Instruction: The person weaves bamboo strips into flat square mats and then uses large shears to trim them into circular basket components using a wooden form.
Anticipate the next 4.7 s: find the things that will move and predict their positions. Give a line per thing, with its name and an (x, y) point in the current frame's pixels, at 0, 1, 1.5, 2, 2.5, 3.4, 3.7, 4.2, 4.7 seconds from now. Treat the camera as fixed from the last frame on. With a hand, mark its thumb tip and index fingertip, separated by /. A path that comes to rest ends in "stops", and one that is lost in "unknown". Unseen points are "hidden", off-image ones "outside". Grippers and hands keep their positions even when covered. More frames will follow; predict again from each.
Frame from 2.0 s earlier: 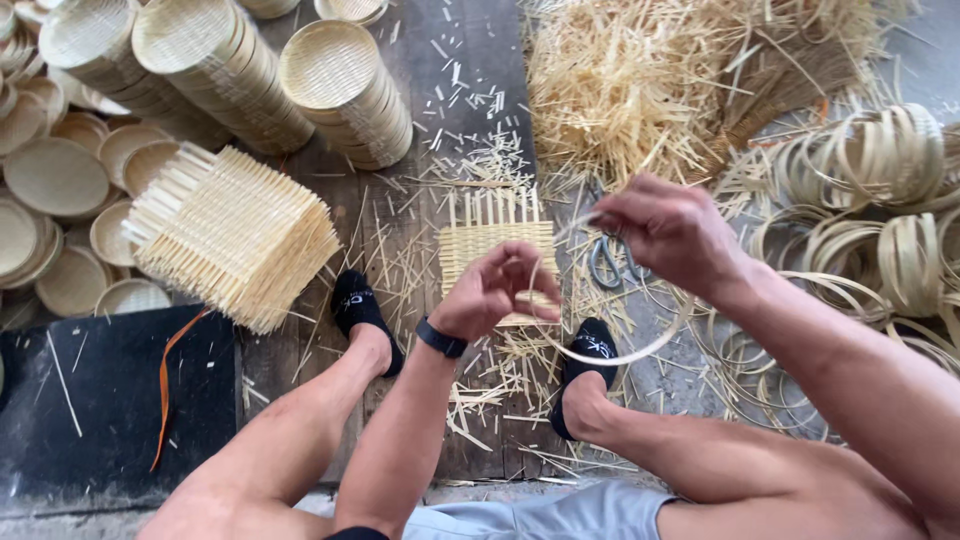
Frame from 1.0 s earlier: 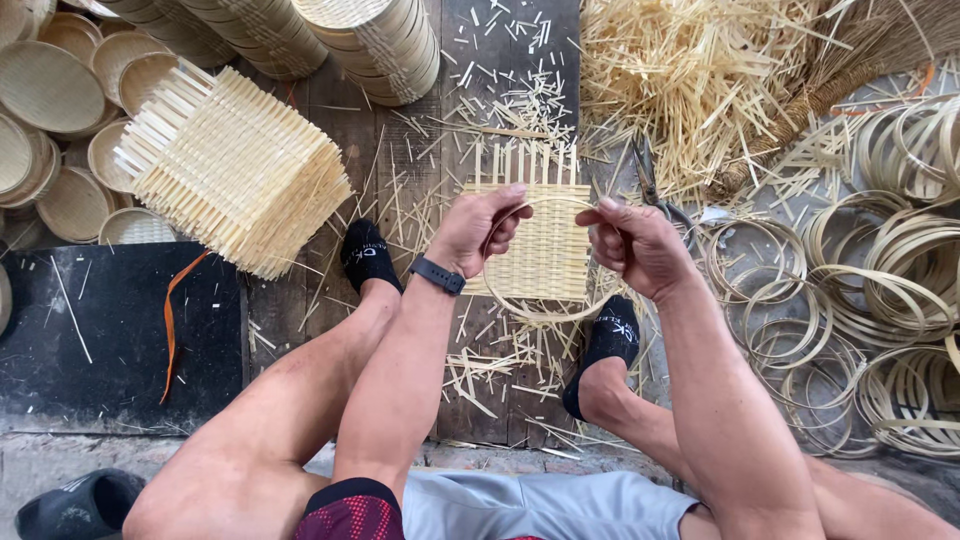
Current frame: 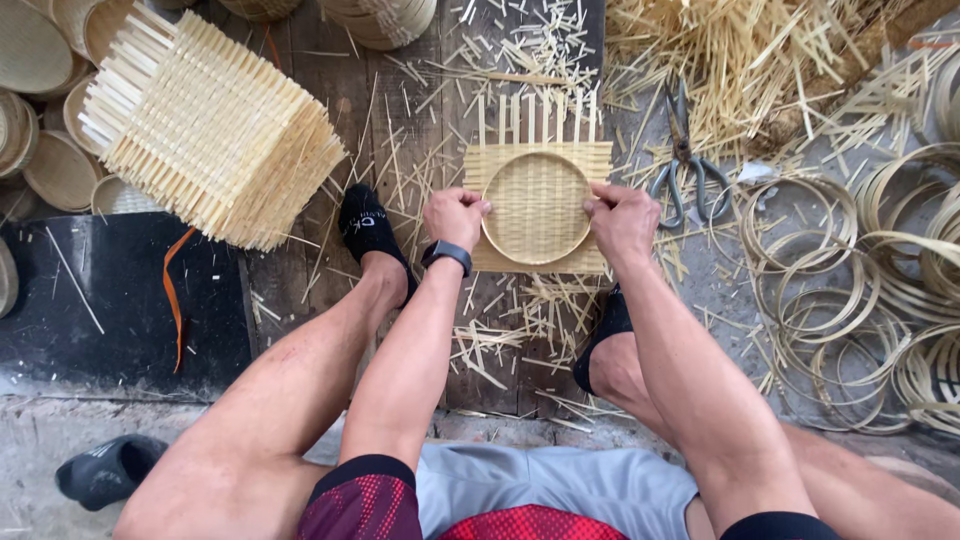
woven bamboo mat: (537, 202) (537, 202) (546, 193) (529, 163) (538, 194) (545, 183) (567, 148) (558, 168) (554, 178)
round wooden form: hidden hidden hidden hidden hidden (526, 193) (550, 172) (550, 187) (549, 199)
large metal shears: (684, 156) (684, 156) (684, 156) (684, 156) (684, 156) (674, 154) (673, 172) (682, 161) (615, 206)
left hand: (486, 205)/(478, 200) (488, 209)/(482, 206) (546, 161)/(547, 150) (530, 142)/(531, 139) (530, 147)/(517, 170) (563, 209)/(491, 163) (566, 206)/(556, 142) (555, 229)/(570, 176) (522, 230)/(565, 208)
right hand: (590, 201)/(597, 182) (590, 211)/(600, 199) (526, 255)/(529, 276) (540, 151)/(549, 123) (553, 144)/(547, 161) (658, 222)/(697, 189) (663, 222)/(686, 204) (637, 216)/(640, 224) (598, 208)/(617, 220)

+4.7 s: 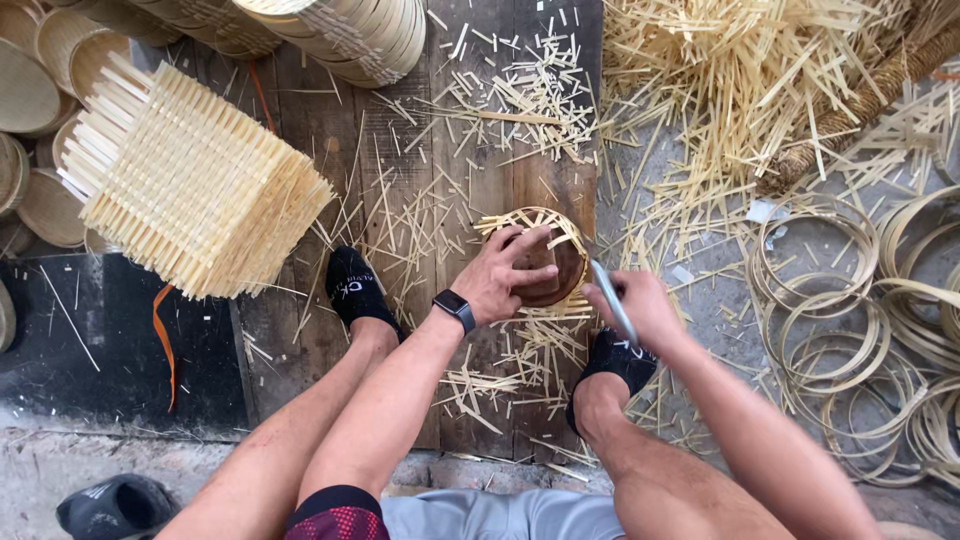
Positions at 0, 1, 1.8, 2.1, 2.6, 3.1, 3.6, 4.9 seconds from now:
woven bamboo mat: (538, 260) (546, 230) (557, 249) (550, 245) (551, 250) (549, 254) (542, 244) (550, 260)
round wooden form: (540, 262) (547, 231) (563, 253) (551, 249) (554, 254) (552, 258) (543, 248) (550, 262)
large metal shears: (603, 288) (618, 242) (642, 246) (649, 247) (643, 244) (630, 244) (620, 235) (688, 233)
left hand: (513, 291)/(556, 276) (577, 261)/(545, 207) (554, 299)/(586, 243) (580, 266)/(499, 220) (560, 283)/(542, 223) (540, 292)/(562, 239) (563, 279)/(535, 216) (527, 214)/(523, 213)
right hand: (590, 279)/(611, 287) (625, 259)/(666, 246) (651, 269)/(691, 249) (674, 267)/(694, 262) (662, 257)/(685, 244) (640, 271)/(674, 252) (633, 264)/(671, 239) (647, 273)/(670, 251)

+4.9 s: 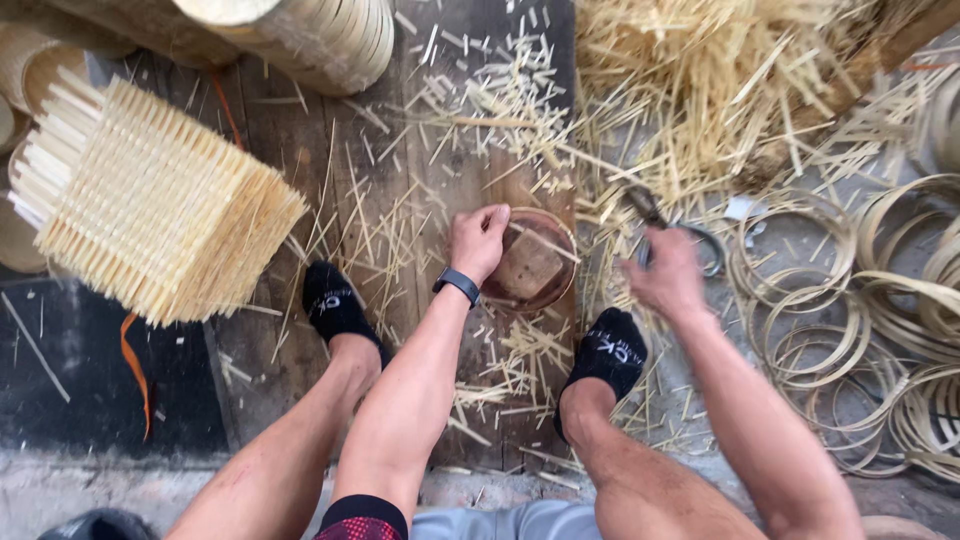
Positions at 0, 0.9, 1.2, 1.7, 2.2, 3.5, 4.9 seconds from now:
thin bamboo hoop: hidden hidden hidden hidden (559, 223) (483, 218) outside
woven bamboo mat: (528, 258) (515, 216) (503, 218) (489, 211) (544, 222) (484, 215) outside
round wooden form: (528, 260) (518, 218) (507, 219) (493, 211) (560, 246) (678, 262) (673, 255)
left hand: (504, 211)/(500, 211) (481, 196)/(475, 189) (464, 212)/(448, 207) (468, 231)/(469, 230) (529, 219)/(524, 204) (514, 252)/(515, 231) (235, 2)/outside
right hand: (625, 267)/(646, 246) (569, 214)/(568, 217) (562, 218)/(562, 221) (537, 241)/(536, 249) (546, 261)/(549, 242) (648, 274)/(711, 238) (652, 270)/(719, 226)

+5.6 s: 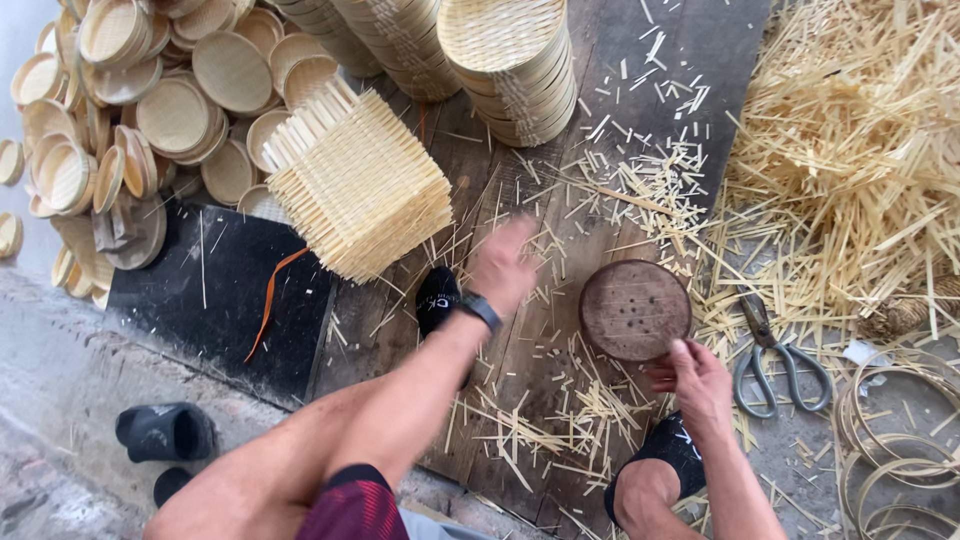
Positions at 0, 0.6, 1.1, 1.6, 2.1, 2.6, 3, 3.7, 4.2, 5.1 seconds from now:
woven bamboo mat: (342, 172) (330, 146) (354, 171) (571, 186) (655, 321) (664, 321) (651, 307) stops
thin bamboo hoop: hidden hidden hidden hidden hidden hidden (937, 445) (733, 379) (715, 411) (666, 331)
left hand: (537, 259)/(534, 223) (361, 167)/(352, 155) (391, 202)/(377, 174) (547, 301)/(557, 267) (584, 315)/(549, 280) (580, 319)/(574, 307) (566, 303)/(540, 277) (690, 311)/(701, 316) (662, 256)/(667, 332) (622, 255)/(631, 274)
right hand: (673, 347)/(665, 345) (708, 373)/(710, 374) (708, 376)/(709, 376) (717, 364)/(706, 362) (682, 347)/(688, 340) (696, 349)/(715, 343) (866, 444)/(880, 443) (762, 365)/(812, 319) (698, 329)/(715, 335) (761, 300)/(717, 321)

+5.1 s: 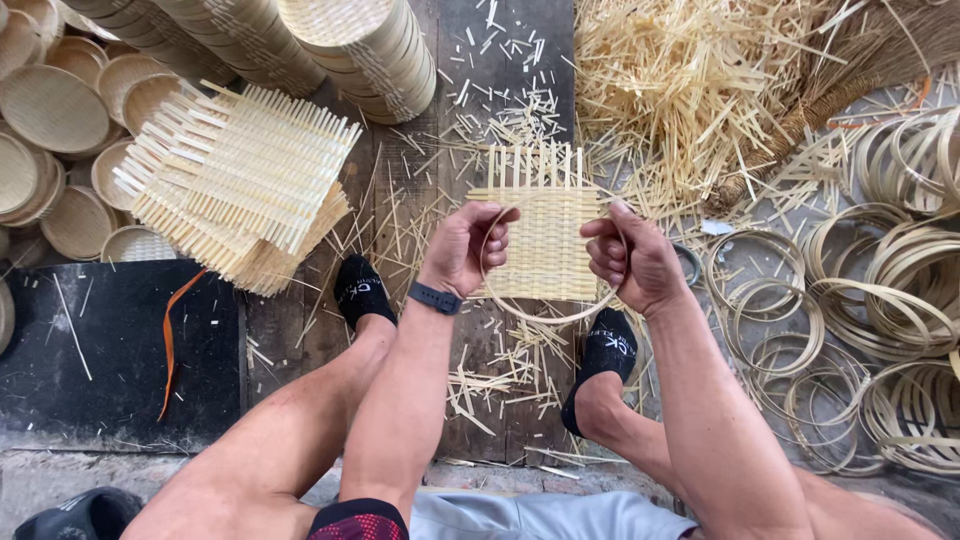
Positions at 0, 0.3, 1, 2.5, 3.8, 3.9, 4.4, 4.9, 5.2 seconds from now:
large metal shears: (675, 255) (675, 255) (675, 255) (675, 255) (675, 255) (675, 255) (638, 251) (660, 283) (630, 283)
woven bamboo mat: (534, 237) (534, 237) (534, 237) (524, 232) (524, 238) (521, 240) (536, 280) (546, 263) (549, 254)
thin bamboo hoop: (552, 258) (544, 265) (533, 255) (532, 251) (527, 256) (522, 252) hidden hidden hidden
left hand: (491, 201)/(506, 217) (508, 201)/(504, 221) (486, 255)/(481, 243) (501, 206)/(496, 200) (516, 198)/(512, 196) (509, 196)/(501, 210) (516, 330)/(528, 319) (549, 279)/(495, 239) (554, 289)/(535, 228)
right hand: (618, 201)/(590, 233) (598, 207)/(584, 245) (583, 244)/(586, 238) (517, 269)/(534, 230) (549, 195)/(540, 200) (592, 172)/(582, 181) (649, 297)/(664, 272) (648, 320)/(666, 309) (630, 305)/(658, 286)

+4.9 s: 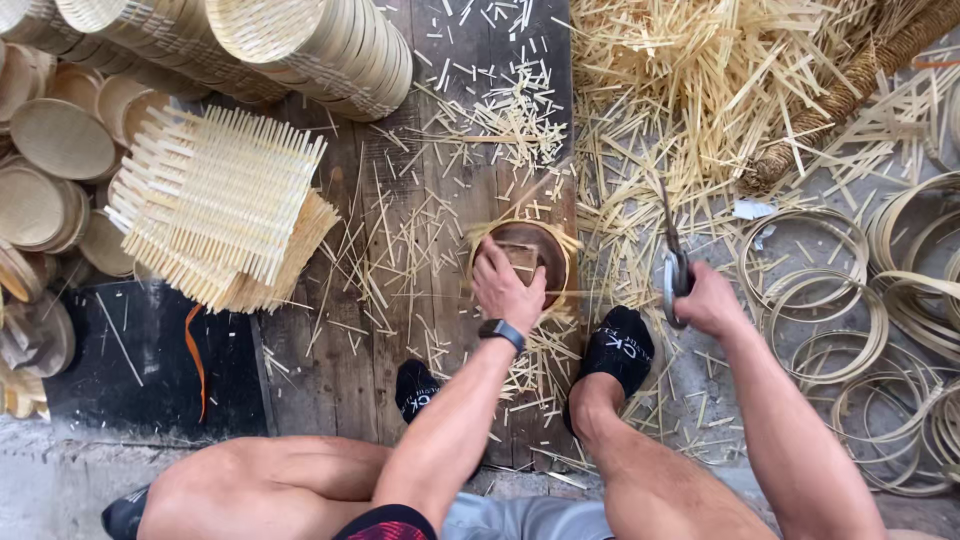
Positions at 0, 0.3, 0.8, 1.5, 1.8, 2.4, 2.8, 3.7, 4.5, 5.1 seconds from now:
round wooden form: (522, 264) (527, 260) (529, 257) (535, 262) (531, 259) (534, 260) (537, 264) (539, 260) (538, 264) (541, 279)
large metal shears: (675, 258) (633, 263) (628, 246) (613, 245) (631, 252) (603, 248) (604, 246) (604, 246) (623, 245) (687, 221)
woven bamboo mat: (522, 261) (527, 257) (529, 255) (532, 258) (528, 254) (534, 256) (537, 261) (539, 257) (537, 264) (541, 278)
left hand: (543, 266)/(483, 229) (547, 276)/(522, 216) (548, 284)/(543, 224) (526, 290)/(569, 252) (565, 272)/(505, 231) (556, 278)/(511, 231) (545, 295)/(547, 238) (570, 281)/(521, 228) (542, 303)/(567, 252) (527, 221)/(518, 208)
right hand: (660, 299)/(682, 285) (631, 289)/(665, 266) (652, 259)/(667, 250) (642, 257)/(662, 250) (633, 275)/(671, 248) (624, 263)/(656, 243) (635, 253)/(657, 245) (624, 273)/(655, 246) (633, 270)/(671, 246) (681, 273)/(719, 245)

